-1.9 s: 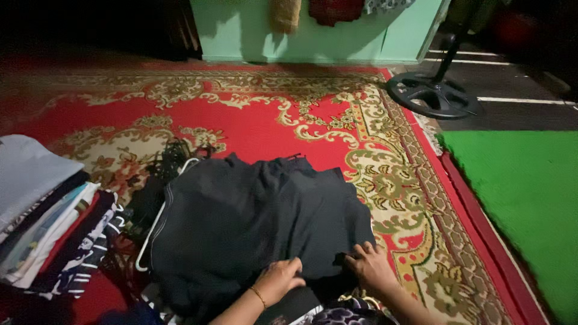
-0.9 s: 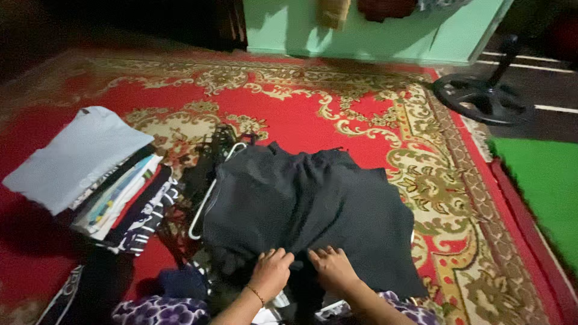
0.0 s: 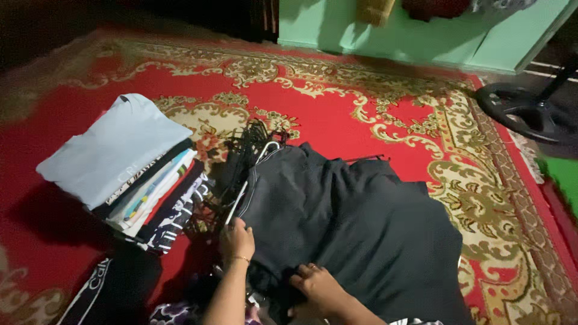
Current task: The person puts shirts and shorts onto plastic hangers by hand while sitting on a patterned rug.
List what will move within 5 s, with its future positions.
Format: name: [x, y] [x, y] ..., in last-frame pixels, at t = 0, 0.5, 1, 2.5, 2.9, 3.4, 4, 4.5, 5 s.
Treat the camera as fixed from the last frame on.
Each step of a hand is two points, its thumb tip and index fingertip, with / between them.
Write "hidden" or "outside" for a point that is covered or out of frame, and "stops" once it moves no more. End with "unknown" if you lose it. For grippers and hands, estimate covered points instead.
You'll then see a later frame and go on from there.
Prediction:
black garment with white stitching: [341, 230] [337, 230] [345, 208] [338, 205] [337, 203] [338, 200] [343, 217] [345, 224] [348, 230]
left hand: [250, 228]/[242, 224] [231, 220]/[230, 227] [263, 170]/[259, 169] [269, 136]/[265, 129] [288, 167]/[281, 155] [304, 206]/[299, 189] [277, 222]/[268, 206] [301, 296]/[297, 287] [292, 294]/[293, 285]
right hand: [296, 315]/[292, 284] [283, 313]/[276, 298] [331, 200]/[334, 198] [358, 157]/[356, 145] [328, 188]/[333, 173] [322, 209]/[327, 188] [327, 251]/[335, 229] [339, 298]/[344, 266] [355, 307]/[353, 297]

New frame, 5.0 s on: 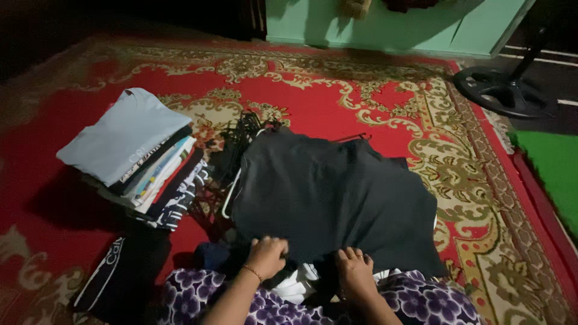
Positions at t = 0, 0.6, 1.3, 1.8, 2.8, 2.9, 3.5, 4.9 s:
black garment with white stitching: [331, 199] [333, 198] [327, 200] [324, 203] [329, 186] [329, 185] [332, 186] [331, 193]
left hand: [284, 257]/[285, 250] [286, 234]/[286, 226] [272, 227]/[271, 222] [249, 267]/[256, 255] [266, 157]/[263, 149] [266, 162]/[259, 151] [246, 207]/[241, 206] [359, 235]/[359, 229]
right hand: [341, 265]/[339, 257] [296, 241]/[303, 235] [286, 228]/[287, 213] [315, 261]/[305, 244] [313, 178]/[318, 166] [315, 178]/[320, 167] [354, 232]/[360, 215] [436, 285]/[433, 278]

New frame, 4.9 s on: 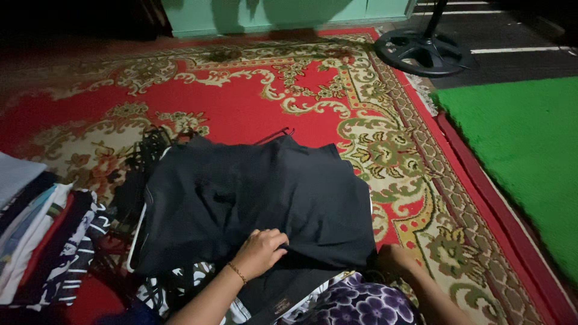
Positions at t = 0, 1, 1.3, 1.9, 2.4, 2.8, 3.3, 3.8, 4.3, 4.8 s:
black garment with white stitching: [257, 206] [254, 205] [252, 206] [254, 193] [253, 193] [253, 189] [249, 190] [247, 191] [243, 202] [241, 204]
left hand: [285, 253]/[284, 247] [304, 265]/[301, 249] [290, 278]/[289, 263] [252, 204]/[246, 196] [203, 201]/[184, 187] [170, 175]/[162, 175] [169, 237]/[149, 223] [145, 240]/[142, 238] [141, 273]/[142, 269] [223, 241]/[223, 239]
right hand: [383, 271]/[379, 264] [367, 251]/[360, 237] [379, 249]/[366, 242] [366, 186]/[368, 171] [313, 200]/[309, 187] [305, 191]/[303, 179] [286, 220]/[286, 202] [268, 233]/[261, 214] [274, 252]/[259, 234] [331, 235]/[330, 218]

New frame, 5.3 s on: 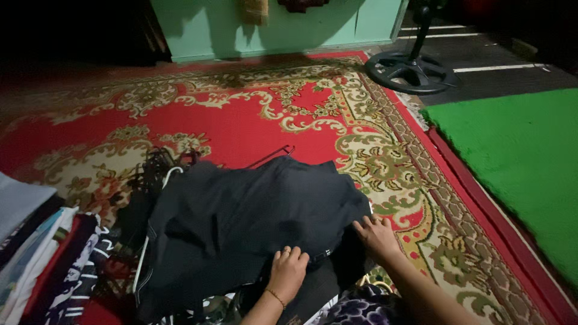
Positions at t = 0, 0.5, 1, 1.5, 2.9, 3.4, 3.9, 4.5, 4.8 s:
black garment with white stitching: [251, 226] [252, 224] [255, 226] [268, 234] [259, 232] [264, 225] [258, 226] [263, 226] [259, 232]
left hand: [303, 263]/[303, 261] [311, 265]/[304, 260] [307, 261]/[302, 259] [311, 288]/[322, 274] [206, 252]/[203, 249] [187, 239]/[174, 237] [183, 236]/[174, 235] [176, 244]/[180, 233] [161, 273]/[175, 273]
right hand: [363, 236]/[356, 222] [359, 242]/[354, 230] [368, 231]/[360, 217] [391, 253]/[383, 244] [299, 241]/[295, 230] [226, 228]/[232, 212] [230, 221]/[234, 212] [237, 232]/[234, 226] [245, 262]/[235, 260]

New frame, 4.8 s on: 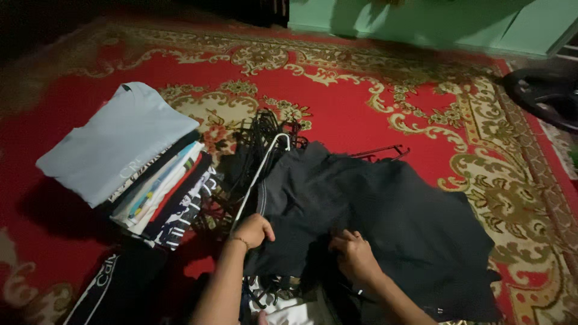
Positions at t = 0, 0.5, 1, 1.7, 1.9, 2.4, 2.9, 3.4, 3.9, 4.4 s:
black garment with white stitching: [366, 229] [366, 229] [363, 217] [366, 216] [367, 216] [366, 215] [363, 231] [363, 228] [363, 235] [365, 234]
left hand: [261, 231]/[272, 235] [281, 219]/[278, 219] [303, 181]/[295, 167] [288, 142]/[285, 143] [288, 146]/[293, 142] [283, 145]/[288, 139] [275, 197]/[280, 194] [295, 182]/[287, 180] [277, 214]/[277, 213] [279, 169]/[278, 168]
right hand: [344, 254]/[333, 247] [326, 250]/[330, 224] [366, 195]/[372, 180] [381, 162]/[383, 157] [383, 158]/[388, 149] [392, 161]/[391, 151] [398, 230]/[391, 214] [343, 185]/[351, 172] [348, 224]/[350, 210] [333, 212]/[341, 190]

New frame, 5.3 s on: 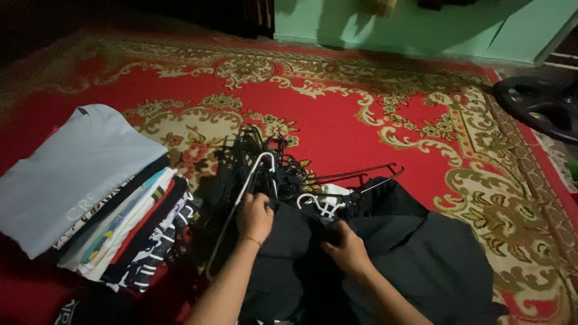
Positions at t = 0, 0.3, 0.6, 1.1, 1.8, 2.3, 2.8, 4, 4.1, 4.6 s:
black garment with white stitching: [358, 271] [357, 271] [356, 275] [361, 283] [368, 287] [365, 284] [375, 287] [370, 288] [372, 288] [379, 291]
left hand: [268, 208]/[266, 203] [280, 234]/[269, 229] [273, 236]/[266, 234] [394, 261]/[394, 253] [398, 259]/[403, 260] [394, 281]/[399, 277] [452, 253]/[450, 240] [360, 223]/[349, 222] [358, 225]/[348, 225] [369, 240]/[358, 235]
right hand: [324, 245]/[332, 226] [329, 243]/[335, 217] [337, 240]/[345, 218] [419, 258]/[414, 247] [518, 268]/[515, 260] outside/[508, 308] [495, 258]/[495, 261] [447, 265]/[462, 246] [436, 256]/[446, 238] [421, 261]/[431, 244]

